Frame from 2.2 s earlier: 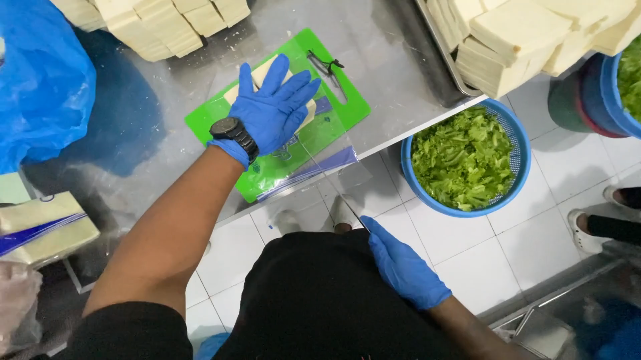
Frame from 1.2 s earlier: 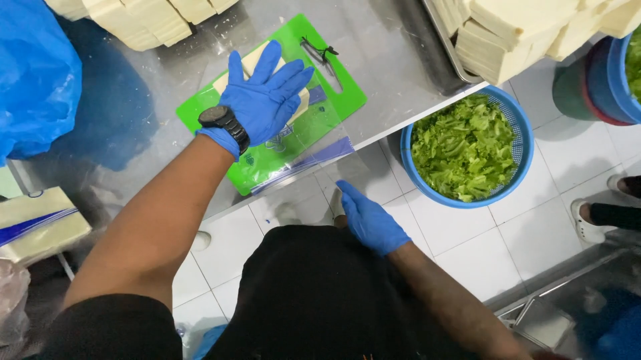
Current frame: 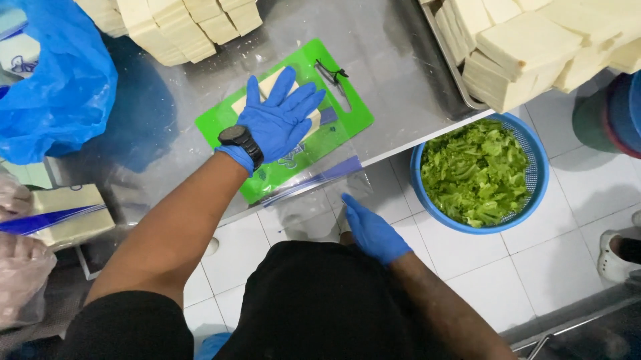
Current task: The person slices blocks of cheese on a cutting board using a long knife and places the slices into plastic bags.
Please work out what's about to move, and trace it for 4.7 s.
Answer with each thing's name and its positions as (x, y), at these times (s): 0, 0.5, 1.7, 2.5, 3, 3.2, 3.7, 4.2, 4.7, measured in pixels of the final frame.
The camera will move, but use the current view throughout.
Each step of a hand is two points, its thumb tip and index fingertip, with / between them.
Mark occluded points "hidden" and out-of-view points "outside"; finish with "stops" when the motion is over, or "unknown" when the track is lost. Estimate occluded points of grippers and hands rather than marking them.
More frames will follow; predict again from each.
long knife with wooden handle: hidden hidden (332, 186) (351, 201) (402, 222) (443, 202) (377, 42) (368, 24) (368, 24)
cheese block cut in half: (276, 106) (276, 106) (276, 106) (276, 106) (276, 106) (276, 106) (256, 104) (265, 110) (266, 103)
left hand: (307, 124)/(319, 98) (306, 122)/(316, 91) (307, 121)/(317, 91) (305, 144)/(314, 88) (213, 126)/(180, 99) (211, 139)/(189, 132) (233, 115)/(230, 125) (244, 98)/(239, 115) (259, 104)/(225, 93)
right hand: (345, 208)/(345, 194) (348, 217)/(347, 198) (375, 253)/(370, 235) (401, 263)/(395, 245) (469, 275)/(451, 261) (491, 260)/(477, 247) (388, 111)/(396, 94) (276, 93)/(283, 98) (276, 114)/(271, 85)

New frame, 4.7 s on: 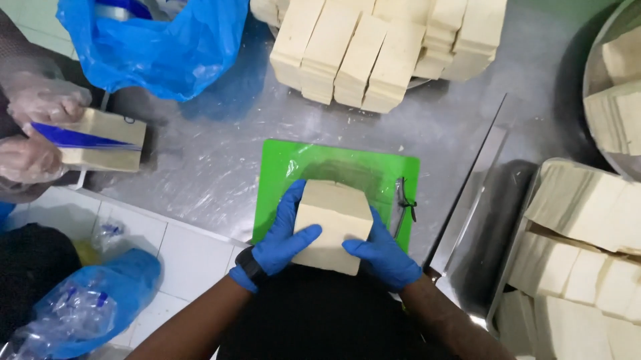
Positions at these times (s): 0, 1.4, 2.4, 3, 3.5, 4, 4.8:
cheese block cut in half: (332, 226) outside outside outside outside stops
whole cheese block: (118, 1) (118, 1) (118, 1) (118, 1) (118, 1) (123, 12) (131, 27)
clear cheese bag with blue print: (118, 1) (118, 1) (118, 1) (118, 1) (118, 1) (123, 12) (131, 27)
flat empty clear plastic wrapper: (330, 185) (330, 185) (330, 185) (330, 185) (330, 185) (271, 203) (264, 213)
left hand: (325, 225)/(307, 178) outside (263, 22)/outside (188, 175)/(173, 141) (141, 206)/(128, 167) (78, 168)/(63, 120) (120, 195)/(121, 158)
right hand: (332, 243)/(349, 195) outside outside outside outside (145, 96)/(147, 88) (127, 17)/(137, 22)

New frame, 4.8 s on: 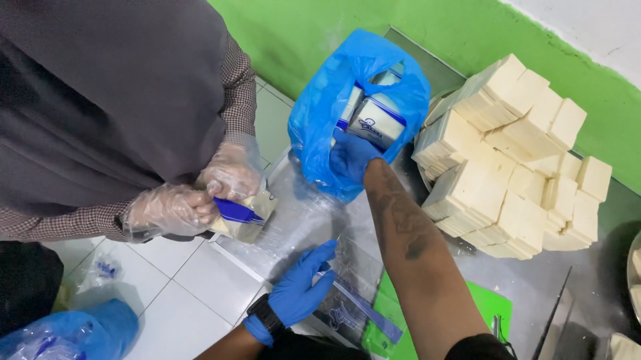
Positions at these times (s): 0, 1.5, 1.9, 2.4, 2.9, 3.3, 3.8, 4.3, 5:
whole cheese block: (339, 135) (407, 155) (406, 266) (351, 295) (343, 327) (347, 306) (356, 307) (353, 304) (360, 310)
clear cheese bag with blue print: (339, 135) (407, 155) (406, 267) (351, 297) (343, 324) (347, 306) (356, 309) (351, 304) (359, 308)
flat empty clear plastic wrapper: (353, 305) (356, 326) stops
left hand: (331, 274)/(336, 241) (341, 198)/(326, 173) (385, 300)/(360, 240) (341, 294)/(339, 281) (345, 298)/(350, 294) (336, 283)/(344, 284) (348, 305)/(347, 298) (345, 287)/(340, 285) (357, 322)/(361, 301)
right hand: (339, 128)/(342, 132) (448, 163)/(450, 189) (450, 264)/(434, 262) (378, 301)/(375, 286) (348, 311)/(340, 283) (367, 282)/(364, 279) (367, 297)/(381, 286) (355, 302)/(358, 297) (360, 281)/(363, 277)

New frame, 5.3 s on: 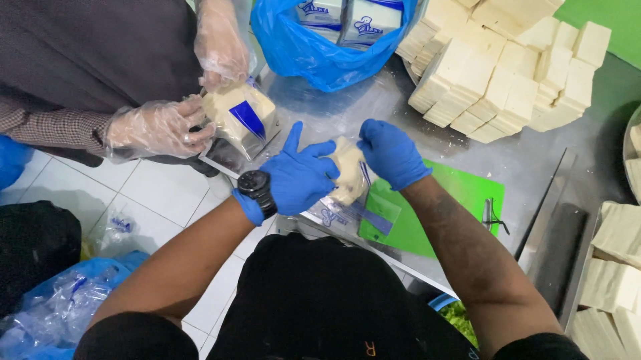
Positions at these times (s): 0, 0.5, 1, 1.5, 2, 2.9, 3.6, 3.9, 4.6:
whole cheese block: (346, 172) (343, 165) (341, 170) (343, 168) (334, 164) (334, 176) (333, 183) (330, 181) (320, 183)
clear cheese bag with blue print: (350, 173) (347, 168) (343, 174) (344, 176) (335, 175) (336, 179) (335, 182) (330, 181) (320, 183)
left hand: (328, 188)/(328, 185) (334, 179)/(336, 174) (294, 180)/(299, 178) (318, 182)/(319, 180) (290, 188)/(302, 180) (330, 143)/(323, 146) (329, 154)/(334, 151) (301, 161)/(308, 141) (298, 183)/(302, 184)
right hand: (360, 145)/(363, 141) (356, 178)/(344, 157) (379, 175)/(377, 170) (379, 197)/(376, 188) (386, 197)/(383, 192) (343, 145)/(344, 144) (343, 151)/(341, 151) (352, 148)/(356, 131) (320, 210)/(311, 155)

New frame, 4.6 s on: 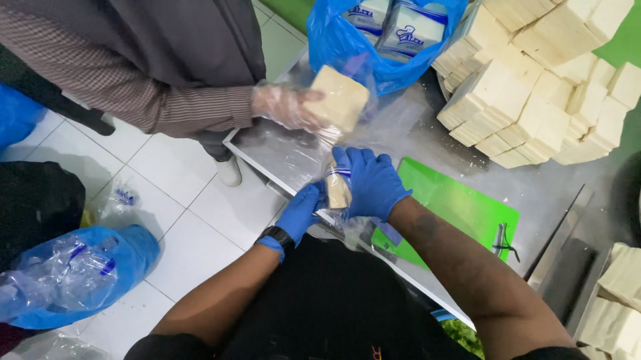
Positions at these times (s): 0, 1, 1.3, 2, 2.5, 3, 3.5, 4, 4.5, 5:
whole cheese block: (343, 185) (376, 175) (364, 176) (349, 175) (348, 166) (351, 166) (345, 169) (346, 169) (339, 165) (341, 170)
clear cheese bag with blue print: (343, 185) (376, 172) (365, 173) (345, 168) (343, 162) (344, 159) (341, 163) (341, 163) (335, 158) (335, 165)
left hand: (322, 183)/(322, 184) (362, 165)/(379, 156) (355, 162)/(364, 155) (333, 129)/(333, 134) (318, 121)/(320, 124) (337, 166)/(323, 132) (324, 164)/(312, 147) (316, 155)/(315, 150) (324, 157)/(319, 132) (312, 162)/(312, 149)
right hand: (339, 211)/(337, 156) (372, 172)/(394, 160) (374, 186)/(381, 168) (318, 212)/(324, 207) (357, 222)/(366, 210) (400, 204)/(403, 200) (350, 214)/(355, 204) (348, 183)/(379, 164) (352, 158)/(363, 160) (356, 180)/(373, 166)

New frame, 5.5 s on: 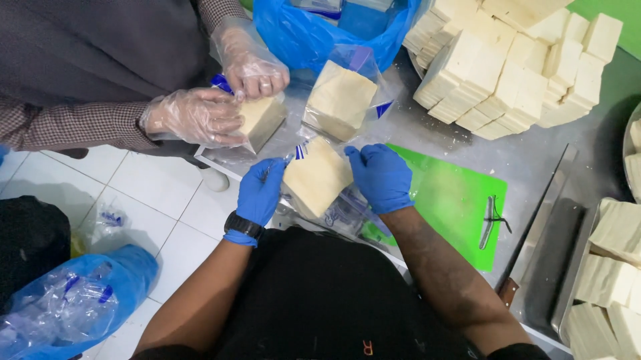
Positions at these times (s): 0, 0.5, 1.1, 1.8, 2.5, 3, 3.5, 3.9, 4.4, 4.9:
whole cheese block: (319, 177) (318, 178) (316, 182) (328, 184) (492, 207) (411, 173) (489, 192) (536, 220) (467, 228) (476, 190)
clear cheese bag with blue print: (311, 171) (306, 172) (306, 179) (294, 183) (280, 222) (265, 231) (268, 237) (279, 227) (276, 207) (258, 213)
flat empty clear plastic wrapper: (351, 213) (351, 213) (351, 213) (351, 213) (351, 213) (361, 211) (426, 221) (457, 227) (440, 210) (452, 214)
left hand: (285, 162)/(289, 165) (285, 155)/(292, 165) (312, 144)/(314, 137) (289, 160)/(289, 153) (254, 173)/(260, 165) (236, 188)/(245, 174) (233, 188)/(241, 183) (246, 181)/(253, 170) (243, 158)/(246, 153) (230, 165)/(238, 159)
right hand: (347, 151)/(363, 168) (291, 204)/(334, 144) (297, 219)/(326, 148) (316, 213)/(323, 145) (534, 222)/(494, 196) (450, 185)/(407, 166) (522, 206)/(486, 183) (555, 235)/(534, 209) (502, 244)/(471, 217) (499, 206)/(476, 185)

